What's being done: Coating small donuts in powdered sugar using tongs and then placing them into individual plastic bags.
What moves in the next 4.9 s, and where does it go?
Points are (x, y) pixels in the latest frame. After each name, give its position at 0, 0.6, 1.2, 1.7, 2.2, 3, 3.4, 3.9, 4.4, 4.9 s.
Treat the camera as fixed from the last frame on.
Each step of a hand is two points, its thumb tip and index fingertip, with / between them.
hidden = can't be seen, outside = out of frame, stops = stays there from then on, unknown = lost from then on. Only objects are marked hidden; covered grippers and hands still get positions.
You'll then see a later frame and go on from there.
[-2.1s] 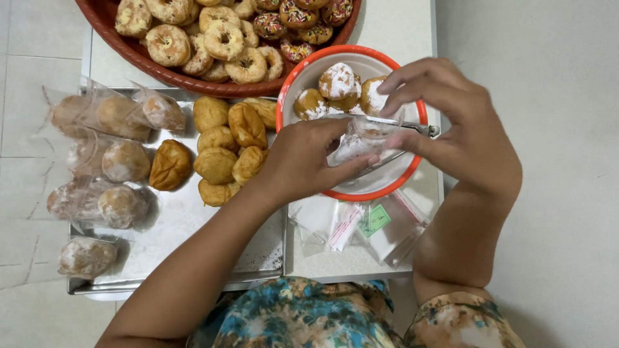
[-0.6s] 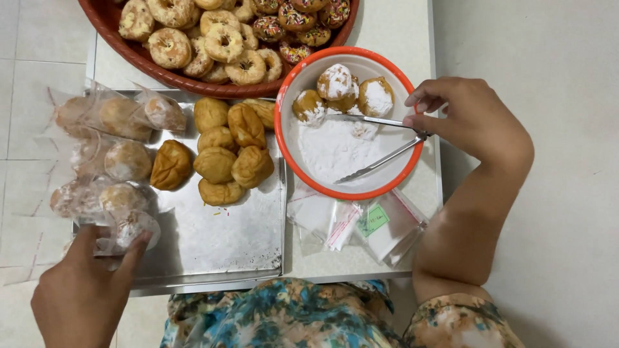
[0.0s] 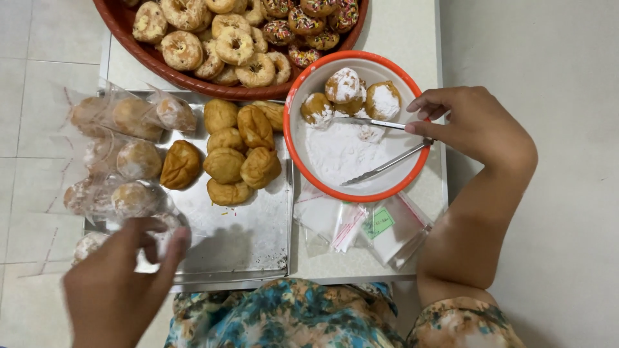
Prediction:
empty clear plastic bag: (319, 215) (319, 215) (319, 215) (320, 203) (320, 201) (380, 113) (375, 110) (375, 122) (383, 118) (373, 118)
left hand: (189, 237)/(164, 230) (346, 228)/(379, 203) (338, 226)/(353, 226) (300, 227)/(316, 229) (307, 231)/(313, 246) (356, 143)/(375, 136) (348, 141)/(345, 153) (345, 147)/(336, 155) (349, 155)/(336, 162) (358, 156)/(338, 154)
right hand: (409, 128)/(409, 118) (415, 136)/(411, 113) (416, 136)/(413, 112) (412, 136)/(411, 113) (414, 134)/(411, 112) (389, 124)/(370, 74) (387, 124)/(386, 77) (405, 109)/(402, 118) (398, 124)/(392, 121) (386, 133)/(378, 131)

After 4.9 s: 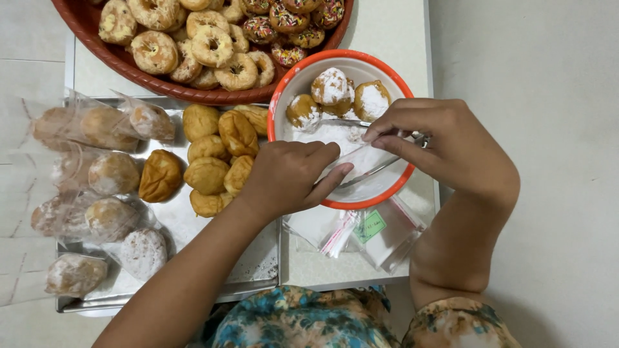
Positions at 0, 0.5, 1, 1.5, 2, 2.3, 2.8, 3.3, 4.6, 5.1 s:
empty clear plastic bag: (358, 158) (357, 155) (356, 150) (347, 138) (344, 137) (344, 133) (344, 141) (342, 139) (346, 141) (351, 142)
left hand: (347, 165)/(326, 163) (348, 163)/(325, 171) (337, 154)/(321, 167) (331, 150)/(320, 162) (323, 146)/(334, 154) (322, 144)/(333, 148) (322, 143)/(335, 131) (326, 143)/(335, 131) (338, 146)/(349, 124) (332, 145)/(352, 131)
right hand: (375, 142)/(366, 140) (374, 135)/(366, 140) (373, 133)/(377, 140) (362, 132)/(349, 114) (365, 123)/(350, 116) (362, 120)/(348, 111) (366, 121)/(331, 126) (337, 144)/(345, 133) (346, 162)/(332, 151) (360, 157)/(328, 152)

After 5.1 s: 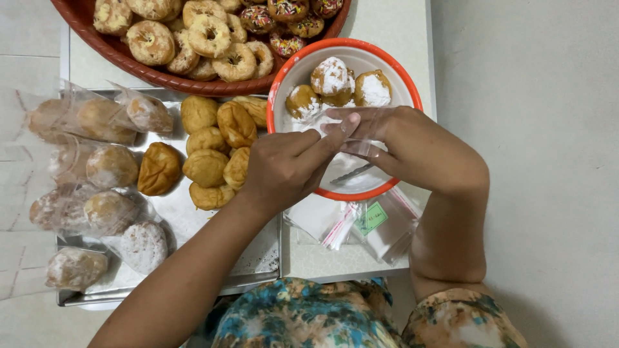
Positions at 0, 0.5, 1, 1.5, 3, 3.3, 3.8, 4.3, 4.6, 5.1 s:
metal tongs: (366, 159) (366, 159) (366, 159) (366, 159) (366, 159) (366, 159) (366, 159) (379, 140) (378, 138) (375, 137)
empty clear plastic bag: (352, 132) (352, 131) (356, 126) (357, 129) (351, 122) (349, 122) (328, 102) (329, 102) (327, 100) (313, 92)
left hand: (333, 137)/(352, 121) (335, 137)/(351, 119) (322, 130)/(343, 119) (333, 134)/(336, 115) (330, 131)/(325, 120) (332, 131)/(331, 119) (299, 109)/(301, 110) (302, 113)/(301, 111) (300, 112)/(300, 109) (286, 109)/(287, 106)
right hand: (361, 148)/(328, 143) (353, 146)/(339, 144) (354, 141)/(337, 134) (357, 144)/(333, 120) (348, 152)/(324, 129) (347, 155)/(327, 128) (399, 118)/(399, 99) (396, 160)/(391, 120) (396, 163)/(374, 118) (386, 160)/(376, 117)

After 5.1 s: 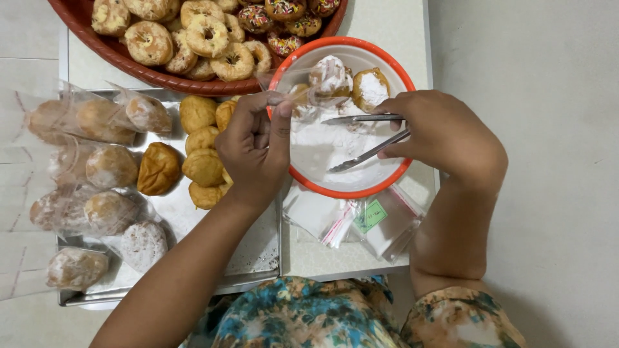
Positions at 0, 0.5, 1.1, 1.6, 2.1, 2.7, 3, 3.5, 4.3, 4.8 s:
metal tongs: (372, 134) (350, 104) (349, 108) (359, 118) (350, 139) (332, 138) (349, 137) (371, 103) (373, 106) (377, 109)
small sugar-dusted donut: (303, 101) (306, 102) (307, 112) (323, 120) stops
right hand: (385, 157)/(374, 115) (357, 127)/(356, 86) (354, 129)/(348, 97) (367, 137)/(359, 102) (367, 156)/(344, 125) (348, 136)/(337, 131) (364, 145)/(350, 126) (386, 116)/(387, 87) (385, 115)/(378, 93) (390, 116)/(386, 97)

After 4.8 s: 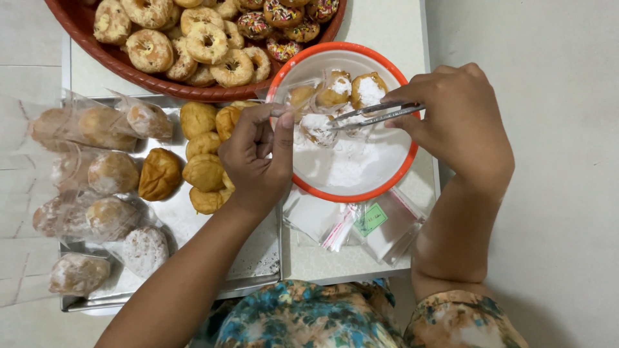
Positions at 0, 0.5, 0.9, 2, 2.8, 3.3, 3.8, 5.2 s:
metal tongs: (375, 114) (373, 114) (374, 110) (381, 110) (382, 112) (374, 112) (368, 118) (375, 148)
small sugar-dusted donut: (318, 129) (318, 129) (318, 129) (318, 129) (318, 129) (318, 129) (319, 128) (314, 164)
right hand: (388, 120)/(384, 102) (389, 120)/(382, 101) (386, 118)/(382, 96) (393, 118)/(388, 98) (395, 120)/(390, 97) (389, 117)/(383, 100) (380, 136)/(376, 106) (391, 166)/(378, 134)

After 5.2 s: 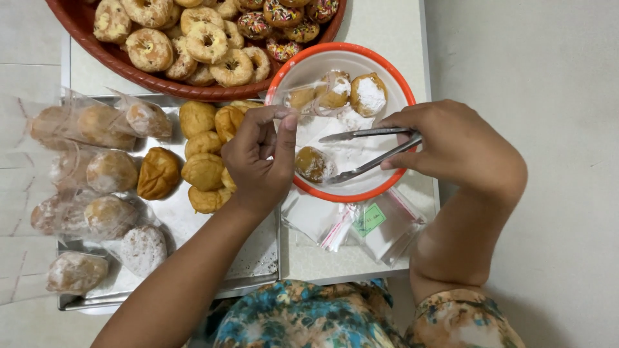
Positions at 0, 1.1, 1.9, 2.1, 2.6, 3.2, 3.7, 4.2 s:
metal tongs: (373, 148) (377, 111) (369, 142) (369, 121) (380, 136) (370, 129) (381, 129) (363, 121)
small sugar-dusted donut: (312, 163) (331, 116) (331, 155) (327, 128) (327, 144) (327, 142) (339, 131) (315, 126)
right hand: (389, 166)/(377, 134) (380, 133)/(380, 101) (384, 156)/(370, 130) (381, 139)/(374, 105) (393, 156)/(377, 116) (382, 145)/(372, 110) (393, 140)/(381, 114) (374, 135)/(369, 105)

